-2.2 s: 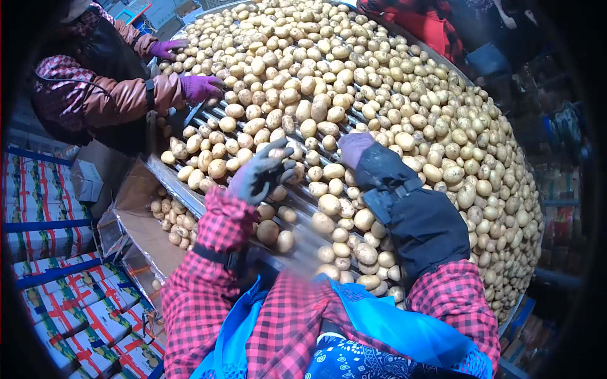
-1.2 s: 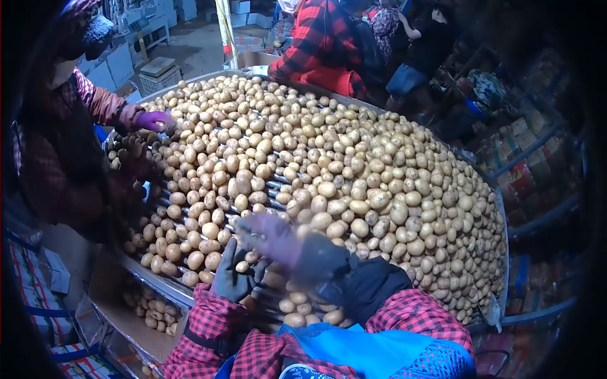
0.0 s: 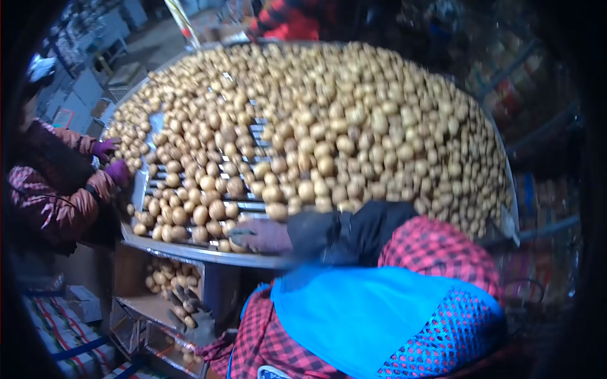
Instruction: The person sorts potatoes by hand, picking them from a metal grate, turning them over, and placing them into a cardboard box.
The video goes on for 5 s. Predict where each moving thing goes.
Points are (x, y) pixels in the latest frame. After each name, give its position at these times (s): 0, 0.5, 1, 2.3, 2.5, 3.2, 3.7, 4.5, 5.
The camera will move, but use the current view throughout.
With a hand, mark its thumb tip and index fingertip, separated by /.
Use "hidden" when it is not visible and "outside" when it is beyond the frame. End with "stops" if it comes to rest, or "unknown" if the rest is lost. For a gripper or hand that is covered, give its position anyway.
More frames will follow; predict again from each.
handful of small potatoes: (184, 314) (192, 314) (190, 298) (196, 298) (195, 298) (196, 293) (198, 320) (214, 372) (227, 376)
left hand: (168, 311)/(169, 290) (176, 317)/(176, 294) (174, 286)/(187, 286) (185, 269)/(195, 260) (186, 267)/(196, 258) (181, 277)/(187, 262) (182, 319)/(180, 302) outside/(201, 376) (216, 378)/(212, 375)
right hand: (236, 243)/(233, 238) (248, 249)/(239, 246) (242, 233)/(236, 230) (246, 242)/(242, 238) (246, 241)/(239, 236) (252, 243)/(245, 244) (245, 232)/(240, 228) (233, 260)/(228, 256) (237, 257)/(233, 256)

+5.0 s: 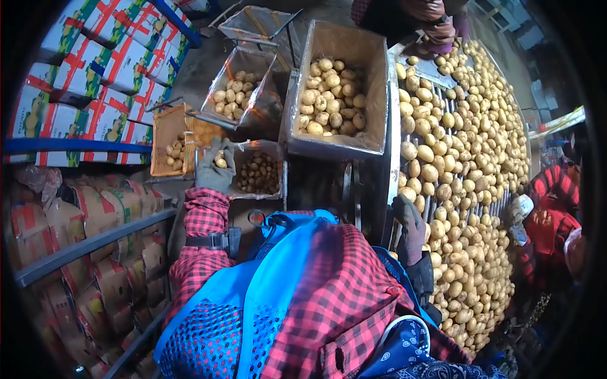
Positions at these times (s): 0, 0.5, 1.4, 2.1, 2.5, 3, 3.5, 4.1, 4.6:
handful of small potatoes: (220, 159) (261, 5) hidden hidden hidden hidden hidden hidden hidden
left hand: (214, 145)/(218, 138) (248, 16)/(260, 18) (414, 146)/(426, 122) (407, 167)/(415, 146) (418, 166)/(425, 149) (417, 166)/(426, 154) (420, 170)/(428, 151) (434, 125)/(434, 113) (428, 125)/(433, 118)
right hand: (407, 209)/(401, 199) (416, 225)/(415, 214) (441, 140)/(447, 132) (478, 204)/(489, 197) (512, 350)/(516, 346) (457, 223)/(467, 211) (440, 144)/(452, 131) (441, 241)/(453, 228) (432, 229)/(447, 213)

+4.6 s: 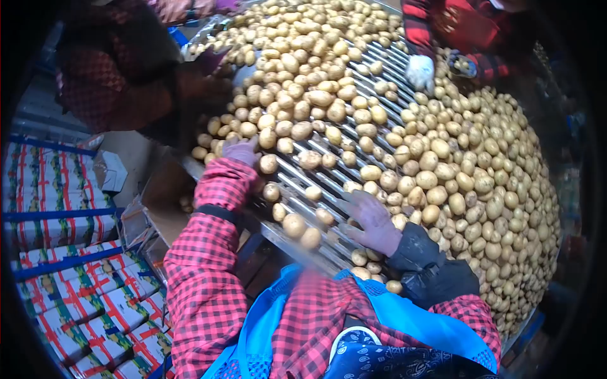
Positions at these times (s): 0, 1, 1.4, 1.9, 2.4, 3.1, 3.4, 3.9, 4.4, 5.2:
small yellow potato: hidden (247, 232) (254, 224) (269, 234) (263, 252) hidden hidden hidden hidden hidden
left hand: (257, 154)/(255, 141) (249, 225)/(252, 204) (222, 218)/(250, 201) (250, 232)/(262, 202) (270, 250)/(273, 234) (181, 243)/(178, 232) (314, 251)/(310, 220) (301, 207)/(295, 181) (282, 171)/(279, 143) (212, 234)/(243, 222)
right hand: (345, 230)/(341, 202) (321, 237)/(321, 210) (351, 202)/(352, 173) (368, 212)/(394, 183) (331, 246)/(329, 218) (439, 219)/(458, 198) (430, 195)/(452, 173) (353, 139)/(374, 115) (396, 216)/(400, 193) (336, 245)/(330, 220)

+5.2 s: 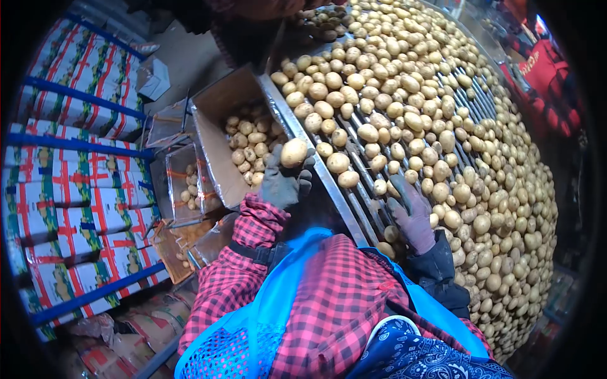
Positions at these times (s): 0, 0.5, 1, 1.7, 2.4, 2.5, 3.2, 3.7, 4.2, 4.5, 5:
oval yellow potato: (293, 153) (250, 177) (173, 175) hidden hidden hidden hidden hidden hidden hidden hidden
round yellow potato: hidden hidden hidden hidden (318, 162) (317, 174) (308, 201) (309, 199) (307, 204) (312, 207) (231, 197)
large tan potato: hidden hidden hidden hidden hidden hidden (335, 160) (335, 160) (368, 162) (361, 160) (225, 173)
left hand: (273, 147)/(308, 151) (233, 179)/(250, 169) (179, 186)/(183, 182) (337, 168)/(351, 149) (327, 180)/(327, 157) (327, 186)/(326, 161) (313, 184)/(328, 174) (310, 179)/(326, 173) (308, 180)/(326, 174) (311, 173)/(337, 177) (208, 170)/(231, 164)
right hand: (391, 206)/(396, 180) (378, 208)/(379, 181) (409, 247)/(427, 217) (417, 202)/(434, 177) (362, 211)/(362, 182) (357, 204)/(359, 177) (345, 176)/(346, 155) (341, 188)/(334, 166) (385, 159)/(359, 151) (380, 153)/(347, 158) (347, 183)/(345, 163)

